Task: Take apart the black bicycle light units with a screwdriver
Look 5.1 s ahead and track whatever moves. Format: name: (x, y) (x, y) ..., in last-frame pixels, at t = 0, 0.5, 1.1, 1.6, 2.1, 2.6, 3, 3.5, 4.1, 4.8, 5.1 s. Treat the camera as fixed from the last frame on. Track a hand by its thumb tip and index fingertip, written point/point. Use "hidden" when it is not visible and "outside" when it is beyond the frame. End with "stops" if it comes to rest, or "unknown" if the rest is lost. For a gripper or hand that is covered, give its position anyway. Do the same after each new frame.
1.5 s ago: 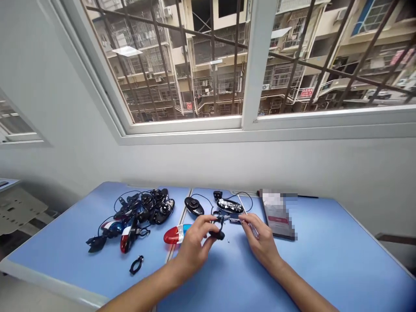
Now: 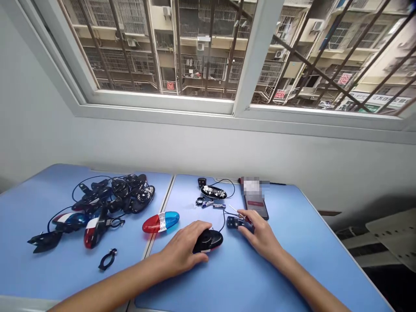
screwdriver with clear and red handle: (239, 217) (235, 220) (236, 222) (240, 218) (251, 230) (239, 229) (236, 228) (239, 231) (236, 227) stops
black oval bicycle light unit: (206, 241) (202, 233) (201, 235) (202, 233) (208, 239) (208, 244) stops
left hand: (203, 256)/(214, 229) (200, 248)/(207, 223) (197, 243)/(208, 222) (200, 245)/(207, 218) (193, 243)/(218, 233) (203, 256)/(212, 234) (205, 257)/(213, 234) stops
right hand: (241, 223)/(237, 213) (236, 209)/(238, 215) (246, 250)/(229, 215) (236, 240)/(232, 211) (266, 211)/(249, 225) (244, 222)/(241, 229) (243, 225)/(238, 228) (243, 231)/(240, 235) (241, 221)/(237, 220) (243, 225)/(241, 220) (242, 226)/(241, 220)

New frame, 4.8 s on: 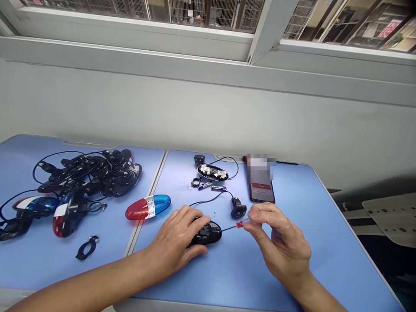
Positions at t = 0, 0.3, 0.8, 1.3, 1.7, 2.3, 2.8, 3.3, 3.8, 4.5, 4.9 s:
screwdriver with clear and red handle: (239, 224) (240, 222) (241, 223) (239, 221) (236, 222) (239, 222) (240, 221) (259, 218) (249, 264) (246, 252) (233, 218)
black oval bicycle light unit: (204, 233) (204, 233) (204, 233) (204, 233) (203, 234) (204, 235) (204, 234) (204, 233) (202, 220) (216, 200) (208, 216)
red, white and blue light cover: hidden hidden hidden hidden hidden hidden hidden hidden (201, 214) (215, 195) hidden
left hand: (202, 244)/(212, 222) (202, 244)/(212, 222) (201, 244)/(212, 222) (201, 245)/(212, 222) (201, 245)/(211, 222) (200, 245)/(212, 223) (199, 245)/(212, 224) (200, 239)/(211, 224) (204, 232)/(217, 227) (210, 214)/(229, 209) (210, 223)/(217, 201)
right hand: (250, 221)/(250, 219) (248, 222)/(249, 217) (255, 219)/(255, 215) (250, 220)/(248, 214) (246, 225)/(249, 214) (250, 220)/(251, 210) (245, 220)/(249, 206) (279, 216)/(270, 215) (217, 229)/(209, 219) (226, 219)/(220, 209) (225, 217)/(216, 212)

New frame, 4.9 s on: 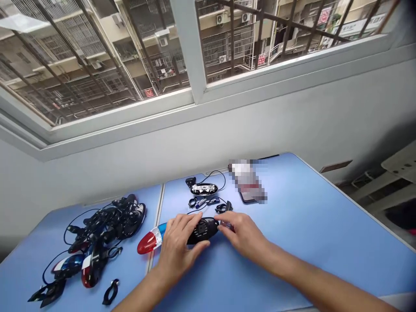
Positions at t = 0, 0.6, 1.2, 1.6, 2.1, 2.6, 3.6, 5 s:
screwdriver with clear and red handle: (226, 224) (231, 211) (226, 221) (226, 221) (227, 220) (230, 222) (252, 241) (238, 242)
black oval bicycle light unit: (202, 230) (202, 239) (202, 240) (203, 240) (203, 240) (197, 225) (194, 206) (186, 215)
red, white and blue light cover: hidden hidden hidden hidden hidden (198, 221) hidden (221, 227)
left hand: (206, 235)/(204, 213) (202, 247)/(204, 224) (203, 248)/(205, 225) (203, 249)/(205, 226) (202, 246)/(205, 226) (193, 235)/(209, 227) (194, 210)/(196, 198) (185, 206)/(192, 212)
right hand: (219, 226)/(210, 224) (237, 198)/(232, 207) (231, 212)/(229, 224) (232, 212)/(229, 224) (232, 210)/(229, 220) (229, 204)/(233, 221) (226, 203)/(230, 218) (212, 221)/(212, 218)

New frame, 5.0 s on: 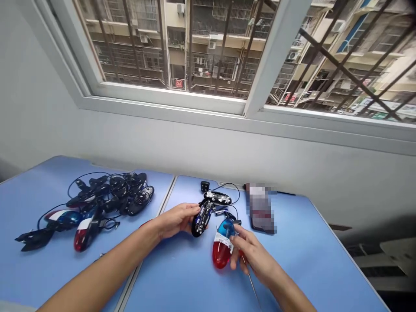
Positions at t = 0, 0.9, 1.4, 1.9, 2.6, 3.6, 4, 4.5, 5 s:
screwdriver with clear and red handle: (246, 268) (240, 246) hidden hidden (251, 241) (240, 244) (236, 238) (230, 239) (239, 233)
black oval bicycle light unit: (202, 218) (193, 198) (198, 236) (202, 242) (209, 236) (205, 239) stops
red, white and blue light cover: (224, 243) (220, 222) (188, 190) (187, 192) (187, 195) stops
left hand: (206, 209)/(206, 216) (192, 194)/(198, 191) (204, 228)/(207, 227) (211, 234)/(216, 235) (210, 250)/(217, 225) (203, 247)/(214, 227) (203, 246)/(214, 228) (204, 245)/(214, 227) (205, 242)/(211, 228)
right hand: (226, 235)/(221, 231) (230, 216)/(231, 216) (184, 169)/(187, 171) unknown

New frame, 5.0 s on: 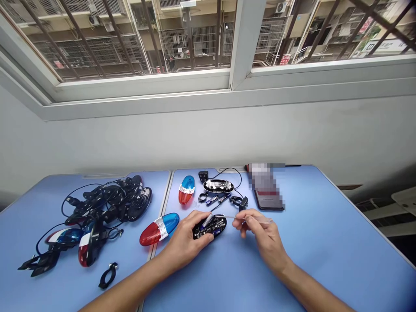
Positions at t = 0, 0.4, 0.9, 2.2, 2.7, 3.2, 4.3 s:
screwdriver with clear and red handle: (243, 219) (246, 228) (243, 227) (210, 227) (224, 251) (223, 247) (224, 224)
blue and silver AA battery: (209, 230) (210, 228) (210, 230) hidden (209, 223) (209, 226) (219, 247)
left hand: (211, 233)/(215, 218) (211, 230)/(215, 213) (206, 241)/(214, 208) (210, 236)/(218, 219) (210, 237)/(214, 210) (210, 240)/(215, 211) (207, 242)/(216, 213)
right hand: (242, 214)/(232, 221) (246, 222)/(239, 235) (243, 224)/(237, 236) (202, 225)/(212, 243) (218, 246)/(211, 253) (216, 245)/(211, 254) (226, 209)/(222, 224)

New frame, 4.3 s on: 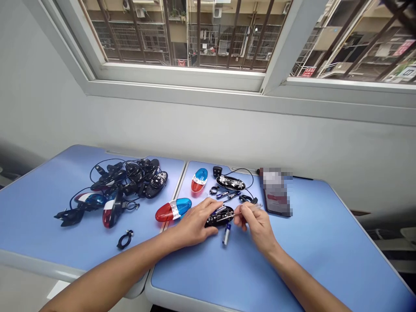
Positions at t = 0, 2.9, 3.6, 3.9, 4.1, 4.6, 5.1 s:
screwdriver with clear and red handle: (237, 215) (235, 250) (225, 198) (233, 200) (249, 189) (251, 180) (253, 173)
black oval bicycle light unit: (219, 218) (220, 214) (215, 214) (218, 210) (230, 197) (231, 167) (236, 174)
blue and silver AA battery: (220, 209) hidden (207, 207) (204, 187) (205, 181) (214, 198) (214, 198)
blue and silver AA battery: (226, 235) (228, 271) hidden hidden hidden (228, 205) (228, 205)
left hand: (215, 229)/(228, 205) (216, 214)/(221, 212) (216, 210)/(218, 208) (208, 191)/(210, 189) (210, 185)/(213, 184) (211, 185)/(216, 183) (169, 176)/(176, 173)
right hand: (241, 202)/(234, 215) (231, 266)/(229, 267) (219, 220)/(219, 209) (230, 211)/(225, 212) (242, 202)/(239, 202) (234, 165)/(235, 159) (247, 176)/(244, 177)

